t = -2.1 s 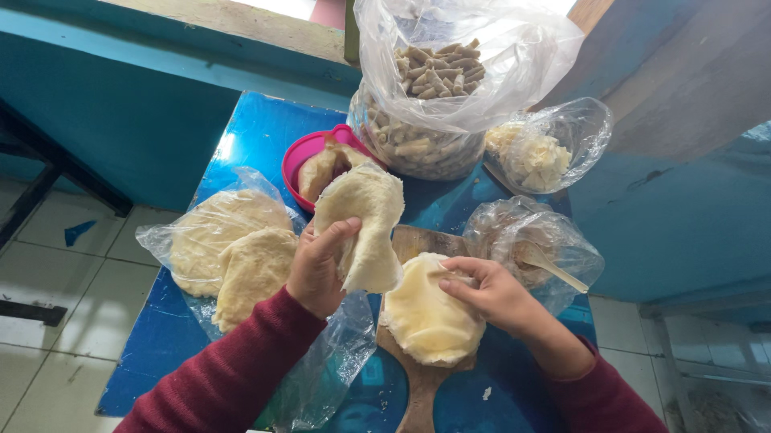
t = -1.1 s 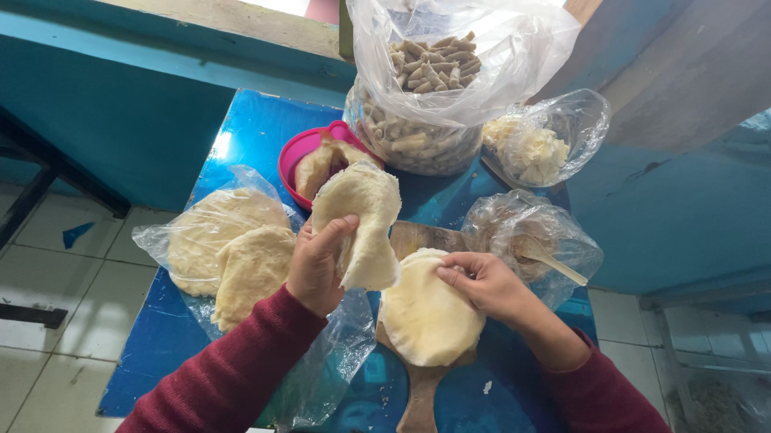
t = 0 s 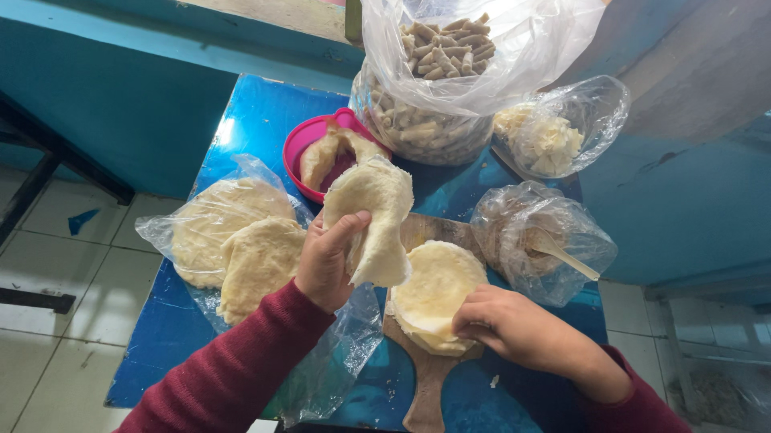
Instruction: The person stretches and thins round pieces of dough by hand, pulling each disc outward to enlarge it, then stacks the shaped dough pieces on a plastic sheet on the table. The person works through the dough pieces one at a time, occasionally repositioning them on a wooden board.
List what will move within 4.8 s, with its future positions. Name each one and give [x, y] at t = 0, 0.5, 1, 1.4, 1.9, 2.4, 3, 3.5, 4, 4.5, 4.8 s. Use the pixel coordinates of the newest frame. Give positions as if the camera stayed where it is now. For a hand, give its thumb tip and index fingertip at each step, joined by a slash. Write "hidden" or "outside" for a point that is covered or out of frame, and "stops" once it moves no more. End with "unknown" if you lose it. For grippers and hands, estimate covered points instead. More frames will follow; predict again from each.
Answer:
thin round dough wrapper: [437, 292] [439, 296] [439, 298] [439, 299] [433, 324] stops
thin round dough wrapper: [372, 219] [375, 221] [374, 223] [378, 226] [413, 244] [415, 243] [422, 248] [423, 254] [414, 259] [419, 264] [420, 263]
thin round dough wrapper: hidden hidden hidden hidden hidden hidden hidden hidden [461, 255] [485, 270] [507, 274]
left hand: [364, 217]/[371, 193] [366, 219]/[373, 195] [366, 220]/[372, 198] [371, 224]/[379, 200] [394, 244]/[418, 225] [427, 281]/[419, 219] [421, 282]/[421, 222] [423, 275]/[422, 240] [408, 255]/[416, 252] [395, 242]/[411, 232] [388, 245]/[403, 235]
right hand: [461, 340]/[461, 333] [472, 335]/[464, 325] [469, 317]/[462, 307] [466, 354]/[454, 333] [432, 299]/[431, 281] [446, 288]/[442, 281] [432, 293]/[435, 265] [438, 274]/[435, 256] [480, 244]/[472, 245] [522, 243]/[497, 240] [555, 250]/[523, 248]

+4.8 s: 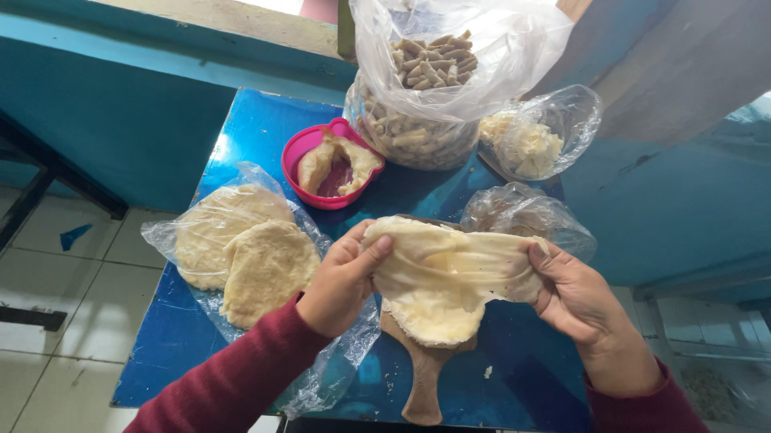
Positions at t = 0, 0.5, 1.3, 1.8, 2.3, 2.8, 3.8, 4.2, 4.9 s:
thin round dough wrapper: [416, 256] [313, 299] [298, 310] [383, 298] [410, 296] [467, 359] [412, 325] [385, 326] [404, 301]
thin round dough wrapper: [496, 266] [533, 267] [435, 295] [452, 299] stops
left hand: [386, 238]/[399, 229] [264, 279]/[284, 254] [251, 306]/[270, 270] [349, 299]/[374, 265] [421, 324]/[406, 270] [430, 333]/[424, 281] [387, 319]/[413, 295] [383, 339]/[384, 291] [364, 301]/[405, 278]
right hand: [539, 242]/[511, 241] [549, 236]/[525, 236] [452, 281]/[449, 257] [427, 346]/[437, 310] [442, 299]/[435, 296] [501, 287]/[488, 288] [440, 355]/[424, 338] [469, 336]/[471, 336] [512, 181]/[511, 162]

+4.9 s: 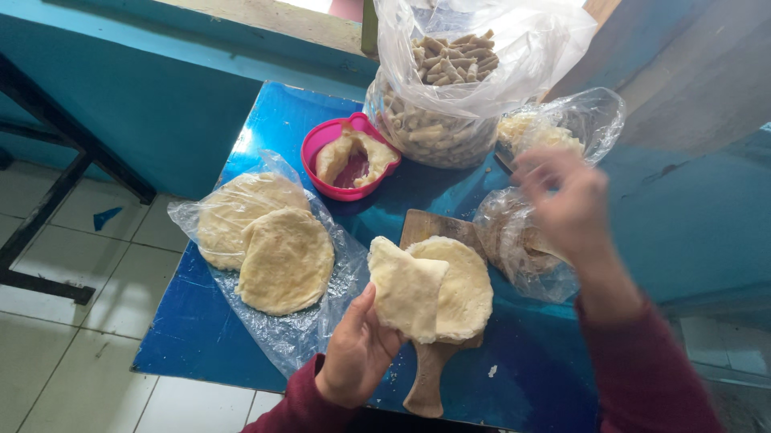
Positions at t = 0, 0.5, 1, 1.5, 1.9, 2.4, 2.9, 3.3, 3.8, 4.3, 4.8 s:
thin round dough wrapper: [407, 289] [414, 283] [404, 281] [410, 285] [416, 289] [421, 287] [414, 293] [412, 290] [417, 297] [415, 308] [414, 298]
left hand: [368, 285]/[410, 267] [405, 313]/[427, 274] [395, 302]/[409, 269] [393, 295]/[413, 266] [391, 288]/[405, 279] [434, 323]/[430, 305] [413, 314]/[412, 282] [414, 317]/[396, 281] [417, 322]/[386, 272] [402, 326]/[393, 279] [410, 301]/[391, 264]
right hand: [522, 176]/[522, 158] [432, 322]/[428, 311] [430, 343]/[432, 323] [439, 344]/[436, 321] [443, 332]/[442, 317] [454, 318]/[441, 305] [436, 334]/[443, 307] [445, 322]/[444, 310] [450, 311]/[444, 303] [439, 316]/[430, 305] [465, 282]/[450, 277]

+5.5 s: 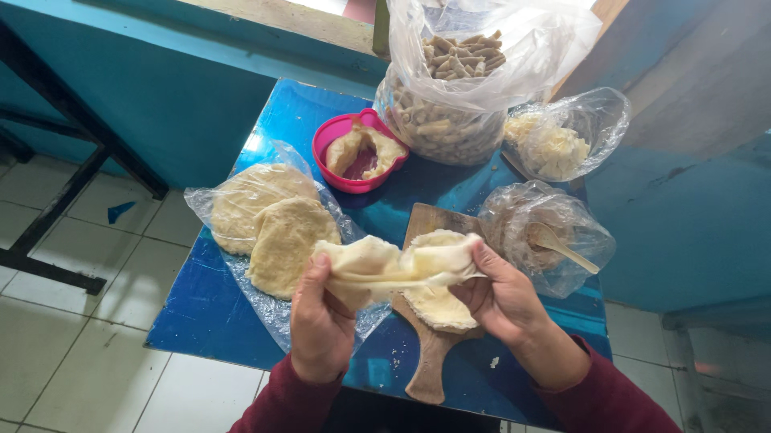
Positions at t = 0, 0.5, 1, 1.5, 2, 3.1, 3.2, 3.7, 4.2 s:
thin round dough wrapper: [359, 267] [303, 263] [302, 257] [409, 256] [452, 274] [445, 272] [443, 271] [437, 280] [432, 285]
thin round dough wrapper: [438, 261] [496, 212] [440, 268] [445, 291] hidden hidden hidden hidden hidden
small stack of round dough wrappers: [293, 243] [293, 243] [293, 243] [293, 243] [293, 243] [293, 243] [293, 243] [293, 243] [295, 260]
left hand: [317, 262]/[341, 252] [273, 261]/[287, 236] [280, 254]/[294, 230] [392, 253]/[414, 237] [428, 275]/[428, 240] [416, 257]/[417, 215] [414, 263]/[417, 226] [284, 269]/[272, 240] [293, 260]/[272, 229]
right hand: [485, 241]/[456, 242] [530, 200]/[511, 190] [461, 305]/[435, 272] [486, 280]/[459, 238] [476, 258]/[467, 255] [473, 261]/[484, 249] [448, 301]/[462, 294] [451, 296]/[452, 290] [407, 311]/[406, 292]

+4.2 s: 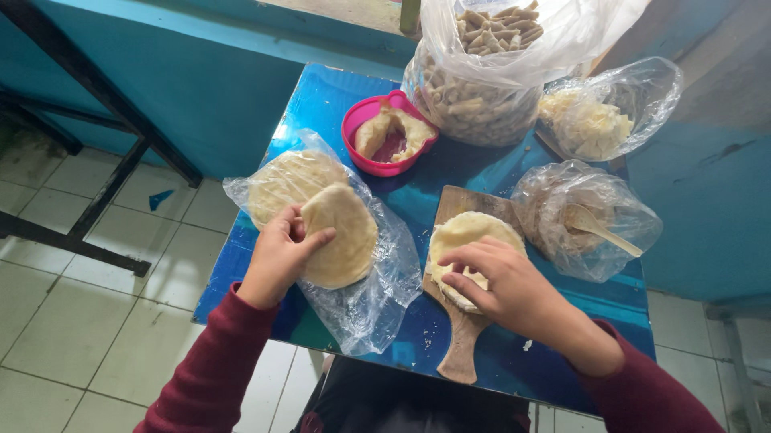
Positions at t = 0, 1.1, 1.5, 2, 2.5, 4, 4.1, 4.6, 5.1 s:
small stack of round dough wrappers: [336, 235] [493, 177] [482, 200] [482, 200] [482, 200] [482, 204] [484, 204] [511, 177] [353, 219]
thick stack of round dough wrappers: [290, 188] [290, 188] [290, 188] [333, 226] [341, 238] [477, 276] stops
clear plastic bag: [333, 239] [329, 224] [325, 218] [357, 234] [373, 245] [323, 217] [324, 213] [320, 206] [267, 184]
left hand: [335, 235]/[314, 205] [393, 294]/[375, 251] [382, 226]/[374, 225] [454, 266]/[458, 242] [295, 208]/[282, 192] [382, 267]/[385, 225] [368, 262]/[371, 221] [362, 223]/[357, 190] [398, 247]/[402, 208]
right hand: [447, 281]/[445, 264] [516, 208]/[502, 179] [472, 259]/[447, 243] [374, 249]/[361, 225] [349, 244]/[360, 199] [481, 194]/[511, 163] [474, 194]/[505, 162] [546, 168]/[552, 151] [388, 204]/[368, 201]

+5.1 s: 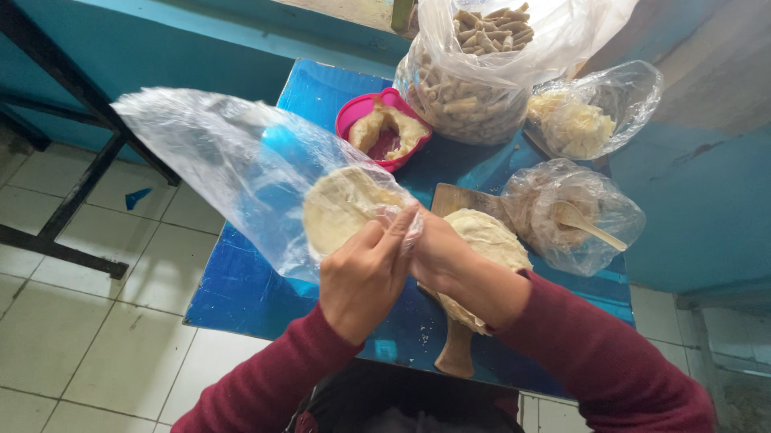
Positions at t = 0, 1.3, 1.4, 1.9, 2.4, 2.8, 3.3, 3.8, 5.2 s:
thin round dough wrapper: [480, 244] [480, 244] [480, 244] [480, 244] [472, 251] [467, 253] [463, 244] [464, 248] [460, 254]
small stack of round dough wrappers: [354, 213] [301, 179] stops
thick stack of round dough wrappers: [484, 259] [480, 256] [481, 251] [562, 199] [423, 149] [414, 152] [412, 152] [413, 152] [444, 194]
clear plastic bag: [275, 178] [296, 207] [297, 210] [301, 223] stops
left hand: [409, 239]/[413, 201] [275, 259]/[280, 254] [282, 275]/[284, 257] [403, 263]/[412, 200] [387, 160]/[409, 147] [384, 160]/[402, 149] [383, 162]/[401, 150] [386, 163]/[402, 150] [436, 237]/[430, 226]
right hand: [393, 198]/[372, 195] [467, 324]/[466, 272] [476, 316]/[475, 271] [631, 177]/[592, 166] [480, 199]/[473, 185] [457, 229]/[459, 218] [468, 245]/[479, 234] [468, 237]/[478, 225] [440, 237]/[453, 222]

